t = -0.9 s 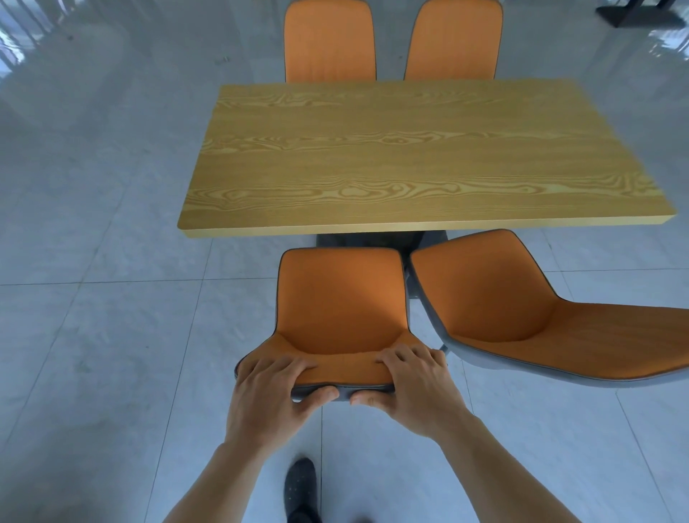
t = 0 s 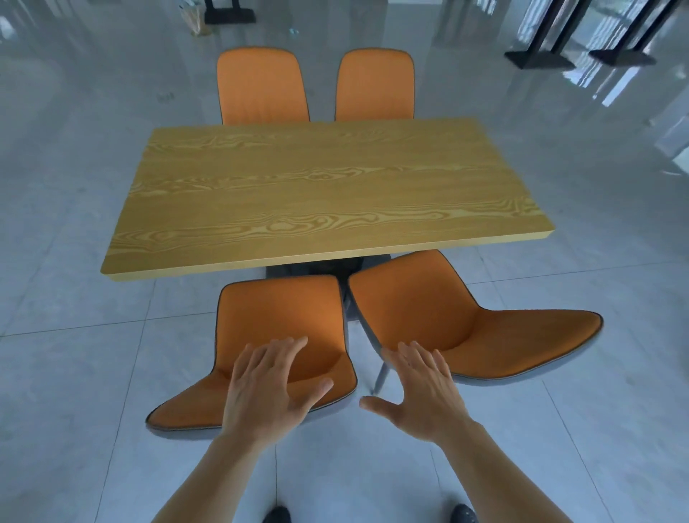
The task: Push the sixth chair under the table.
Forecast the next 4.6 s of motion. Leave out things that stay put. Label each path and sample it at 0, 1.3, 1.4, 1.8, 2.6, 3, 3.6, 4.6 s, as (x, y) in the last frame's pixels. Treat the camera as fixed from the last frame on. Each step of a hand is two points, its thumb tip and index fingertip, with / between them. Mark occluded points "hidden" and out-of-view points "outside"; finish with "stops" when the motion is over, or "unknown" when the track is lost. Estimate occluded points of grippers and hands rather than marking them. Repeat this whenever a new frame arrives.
orange chair with gray shell: (452, 324) (459, 337) (459, 340) (454, 346) (461, 347) (456, 347) stops
left hand: (329, 378)/(306, 339) (554, 386)/(515, 362) (552, 392)/(512, 365) (535, 401)/(499, 375) (555, 403)/(517, 378) (541, 403)/(504, 377) stops
right hand: (361, 400)/(382, 346) (578, 384)/(566, 360) (576, 390)/(565, 365) (558, 400)/(556, 376) (575, 402)/(581, 381) (561, 400)/(567, 375) (558, 403)/(559, 379) (561, 405)/(558, 379)

